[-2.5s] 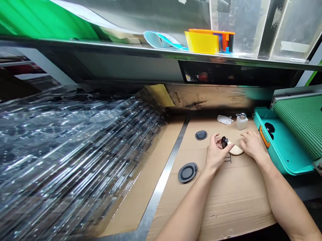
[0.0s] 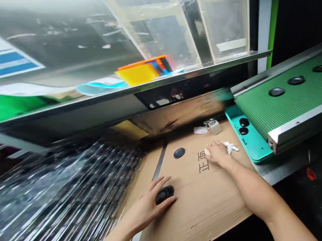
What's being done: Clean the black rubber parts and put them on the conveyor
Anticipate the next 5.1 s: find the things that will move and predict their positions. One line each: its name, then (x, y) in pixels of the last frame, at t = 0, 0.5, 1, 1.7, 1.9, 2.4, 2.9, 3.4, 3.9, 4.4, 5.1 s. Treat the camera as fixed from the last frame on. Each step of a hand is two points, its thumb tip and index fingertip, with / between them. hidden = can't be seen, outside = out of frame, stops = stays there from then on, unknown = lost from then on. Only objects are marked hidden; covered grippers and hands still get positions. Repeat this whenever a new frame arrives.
black round rubber part: (276, 92) (276, 92) (218, 121) (194, 152) (195, 150) (199, 151) stops
round cream sponge pad: (207, 152) hidden hidden (196, 153) (197, 146) (204, 141) (202, 152) (201, 148) (203, 145) (201, 150) (200, 150)
left hand: (173, 191)/(171, 176) (269, 93)/(264, 94) (223, 121)/(223, 116) (191, 148)/(196, 144) (193, 147)/(198, 143) (193, 147)/(197, 144) (193, 146)/(199, 143) (195, 147)/(197, 145) (195, 147)/(200, 142) stops

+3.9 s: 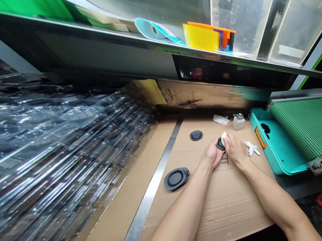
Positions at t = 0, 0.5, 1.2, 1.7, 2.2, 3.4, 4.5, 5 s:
black round rubber part: (221, 143) (218, 145) (220, 143) (221, 142) (214, 141) (223, 147) (225, 148) (225, 143)
round cream sponge pad: (225, 139) (221, 143) (221, 143) (235, 135) (230, 149) stops
small white wiping cloth: (252, 149) (252, 149) (252, 149) (252, 149) hidden (227, 139) (226, 141) (229, 145)
left hand: (217, 138)/(224, 136) (216, 138)/(223, 137) (217, 138)/(226, 137) (214, 138)/(222, 135) (207, 137)/(214, 133) (221, 139)/(226, 139) (223, 139)/(227, 141) (219, 137)/(228, 137)
right hand: (224, 141)/(226, 137) (224, 142)/(226, 138) (223, 142)/(226, 135) (235, 134)/(236, 133) (242, 141)/(243, 141) (228, 140)/(227, 141) (227, 144)/(226, 146) (228, 146)/(230, 145)

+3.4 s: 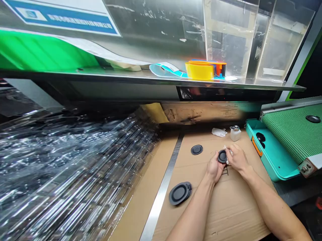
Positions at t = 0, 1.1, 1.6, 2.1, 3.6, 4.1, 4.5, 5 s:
black round rubber part: (222, 157) (224, 158) (224, 153) (219, 152) (226, 163) (228, 167) (223, 163) (218, 159)
small white wiping cloth: (226, 149) (223, 152) (225, 156) hidden (224, 153) (226, 154) (226, 152) hidden
left hand: (220, 150)/(225, 149) (222, 149)/(226, 151) (219, 147)/(226, 147) (213, 145)/(223, 144) (223, 151)/(228, 162) (225, 152)/(229, 166) (225, 153)/(229, 166) (215, 152)/(224, 155)

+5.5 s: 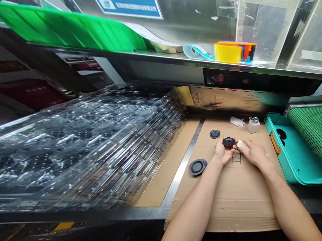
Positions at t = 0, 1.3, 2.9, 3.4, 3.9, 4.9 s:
black round rubber part: (229, 142) (237, 140) (209, 133) stops
black round rubber part: hidden hidden outside outside (314, 121) (233, 141)
round cream sponge pad: (241, 145) hidden (242, 144) hidden hidden (239, 138)
left hand: (224, 136)/(234, 137) (243, 145)/(232, 128) (210, 138)/(211, 132) (309, 122)/(305, 117) outside/(310, 118) (231, 137)/(236, 133)

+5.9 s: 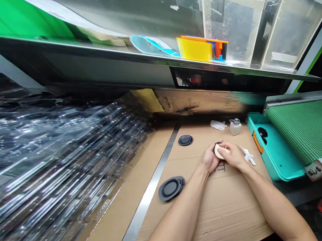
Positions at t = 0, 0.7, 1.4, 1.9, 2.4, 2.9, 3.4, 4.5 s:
black round rubber part: (217, 147) (217, 149) (218, 149) (211, 145) (219, 148) (220, 154) (222, 155) (223, 155)
round cream sponge pad: (220, 151) (221, 143) (231, 139) (224, 154) (232, 166) stops
left hand: (215, 142)/(222, 140) (214, 143)/(222, 140) (212, 142)/(220, 139) (206, 141)/(215, 138) (212, 141)/(223, 144) (220, 143)/(226, 151) (223, 142)/(225, 158) (224, 146)/(224, 161)
right hand: (221, 150)/(219, 146) (222, 145)/(223, 139) (230, 140)/(233, 135) (225, 149)/(226, 152) (237, 144)/(237, 146) (225, 149)/(223, 151) (226, 150)/(227, 155) (227, 152)/(229, 158)

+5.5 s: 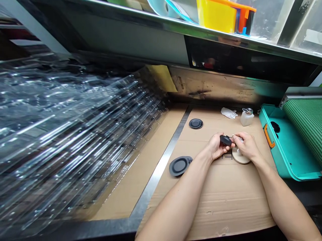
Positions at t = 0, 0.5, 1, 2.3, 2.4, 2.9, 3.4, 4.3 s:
black round rubber part: (225, 141) (231, 144) (227, 140) (228, 140) (226, 140) (227, 142) (231, 145) (218, 132)
small white wiping cloth: hidden hidden hidden (242, 134) (246, 131) (237, 141) (235, 144) (246, 139)
left hand: (224, 133)/(233, 139) (228, 134)/(234, 142) (225, 131)/(233, 137) (224, 131)/(233, 135) (222, 133)/(233, 136) (224, 134)/(231, 138) (229, 133)/(235, 141) (213, 124)/(222, 124)
right hand: (234, 136)/(232, 139) (232, 138)/(229, 141) (236, 135)/(232, 137) (241, 136)/(238, 131) (245, 132)/(243, 127) (232, 138)/(228, 137) (236, 139)/(233, 139) (236, 155)/(237, 150)

